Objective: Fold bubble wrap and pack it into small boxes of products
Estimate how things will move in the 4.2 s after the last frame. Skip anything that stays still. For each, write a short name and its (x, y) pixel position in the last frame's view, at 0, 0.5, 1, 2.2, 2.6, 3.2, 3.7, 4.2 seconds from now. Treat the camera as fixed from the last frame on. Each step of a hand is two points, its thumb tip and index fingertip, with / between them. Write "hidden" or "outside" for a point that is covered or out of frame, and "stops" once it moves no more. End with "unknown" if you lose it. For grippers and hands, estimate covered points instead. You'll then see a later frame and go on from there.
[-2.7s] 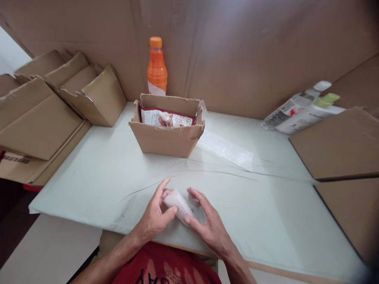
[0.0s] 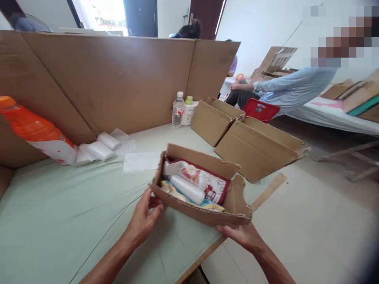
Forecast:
cardboard box with white and maroon pouches: (198, 189) (204, 138) (200, 130) (194, 129) stops
cardboard box with purple and white packs: outside outside outside outside outside (24, 251) (69, 201) (77, 194)
flat bubble wrap sheet: (141, 163) (141, 163) (141, 163) (124, 171) (131, 169) (108, 179) (108, 179) (145, 178)
left hand: (165, 205)/(162, 194) (191, 149)/(182, 134) (195, 145)/(187, 131) (3, 229)/(10, 209) outside outside (55, 242)/(39, 233) (56, 240)/(48, 230)

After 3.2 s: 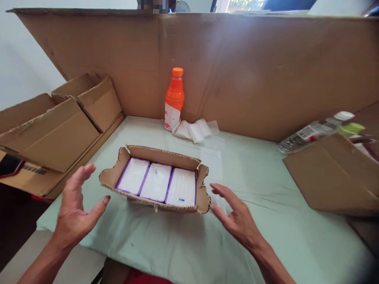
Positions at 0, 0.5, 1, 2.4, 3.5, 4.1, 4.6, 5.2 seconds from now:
cardboard box with purple and white packs: (157, 181) (180, 166) (184, 164) (195, 153) stops
flat bubble wrap sheet: (212, 170) (212, 170) (236, 189) (205, 236) (171, 228) (174, 239) (174, 240) (202, 139)
left hand: (110, 194)/(87, 165) (161, 187)/(152, 171) (159, 184)/(155, 174) (149, 222)/(149, 206) (134, 226)/(132, 215) (141, 239)/(143, 216) (146, 246)/(151, 241) (190, 141)/(172, 151)
right hand: (211, 202)/(210, 184) (211, 192)/(205, 179) (243, 216)/(241, 220) (196, 234)/(191, 219) (205, 231)/(207, 223) (209, 244)/(206, 221) (205, 241)/(198, 233) (224, 138)/(232, 156)

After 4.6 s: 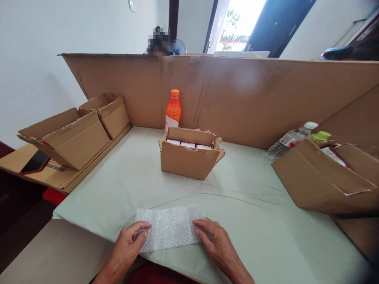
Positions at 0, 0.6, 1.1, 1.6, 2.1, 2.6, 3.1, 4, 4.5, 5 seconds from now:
cardboard box with purple and white packs: (189, 155) (189, 155) (189, 155) (189, 155) (220, 166) (210, 182) outside (352, 240) stops
flat bubble wrap sheet: (171, 227) (194, 142) (194, 142) (192, 144) (192, 144) (192, 144) (192, 144) hidden hidden hidden
cardboard box with red and yellow snack packs: (68, 140) (68, 140) (68, 140) (68, 140) (68, 140) (68, 140) (68, 140) (68, 140) (68, 140) (82, 139)
left hand: (147, 229)/(150, 228) (184, 141)/(170, 150) (186, 131)/(177, 134) (157, 144)/(155, 135) (190, 167)/(188, 154) (186, 183)/(179, 175) (358, 271)/(333, 220) outside (145, 180)/(152, 171) (75, 131)/(74, 119)
right hand: (198, 228)/(192, 223) (210, 140)/(218, 155) (214, 134)/(216, 137) (241, 161)/(238, 157) (235, 182)/(241, 176) (243, 217)/(262, 199) outside outside/(276, 271) (180, 228)/(174, 217) (180, 225)/(175, 217)

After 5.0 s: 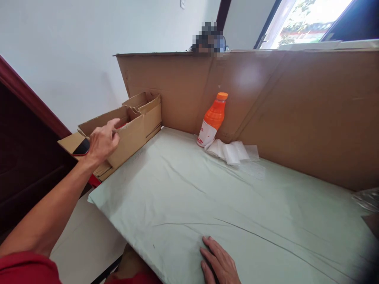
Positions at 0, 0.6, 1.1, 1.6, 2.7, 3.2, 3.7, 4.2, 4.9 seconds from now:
cardboard box with red and yellow snack packs: (118, 136) (198, 214) (209, 182) (205, 175) (219, 168) (222, 166) stops
rolled bubble wrap piece: hidden hidden hidden hidden (281, 201) (270, 205) (269, 211) (246, 249) (247, 247)
left hand: (116, 130)/(117, 118) (151, 209)/(150, 181) (186, 193)/(179, 178) (188, 189)/(180, 180) (186, 185)/(178, 169) (186, 185)/(179, 167) (184, 184)/(179, 168) (227, 232)/(231, 223) (196, 279)/(209, 249)
right hand: (205, 263)/(199, 249) (223, 281)/(232, 260) (225, 230)/(230, 206) unknown

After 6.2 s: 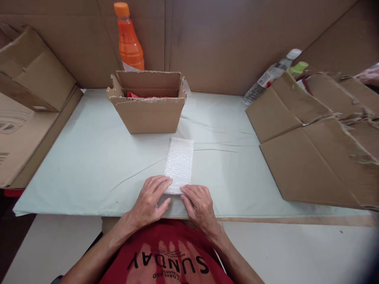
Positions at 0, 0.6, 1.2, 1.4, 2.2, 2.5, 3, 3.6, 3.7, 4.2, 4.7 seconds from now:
cardboard box with red and yellow snack packs: (148, 103) (148, 103) (148, 103) (148, 103) (148, 113) (143, 122) (143, 120) (150, 128) (154, 123) (195, 147) (254, 108)
rolled bubble wrap piece: (179, 166) (184, 166) (182, 165) (173, 179) (197, 74) (148, 136) (153, 135) (156, 134) (156, 134) (156, 134) hidden
left hand: (168, 194)/(174, 180) (173, 187)/(177, 171) (167, 174)/(158, 158) (170, 180)/(162, 161) (133, 129)/(144, 126) (132, 146)/(141, 141) (131, 144)/(138, 138) (124, 156)/(107, 139) (134, 147)/(122, 131) (156, 161)/(152, 159) (221, 136)/(209, 119)
right hand: (184, 193)/(179, 189) (187, 188)/(182, 182) (187, 178)/(183, 170) (182, 187)/(184, 170) (206, 93)/(209, 88) (160, 127)/(162, 133) unknown

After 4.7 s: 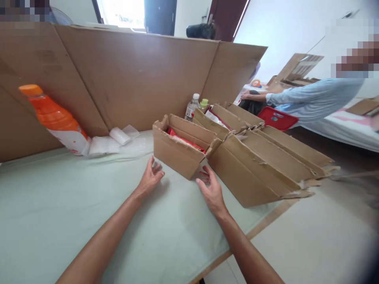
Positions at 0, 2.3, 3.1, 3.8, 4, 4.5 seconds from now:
cardboard box with red and white snack packs: hidden outside (58, 204) (79, 181) (76, 178) (68, 177)
loosely folded bubble wrap piece: hidden (118, 134) (118, 134) (122, 134) (137, 155) (133, 177)
right hand: (197, 179)/(202, 166) (167, 186)/(163, 180) (123, 205)/(113, 194) (126, 135)/(126, 134) (141, 160)/(140, 155) (138, 181)/(135, 169)

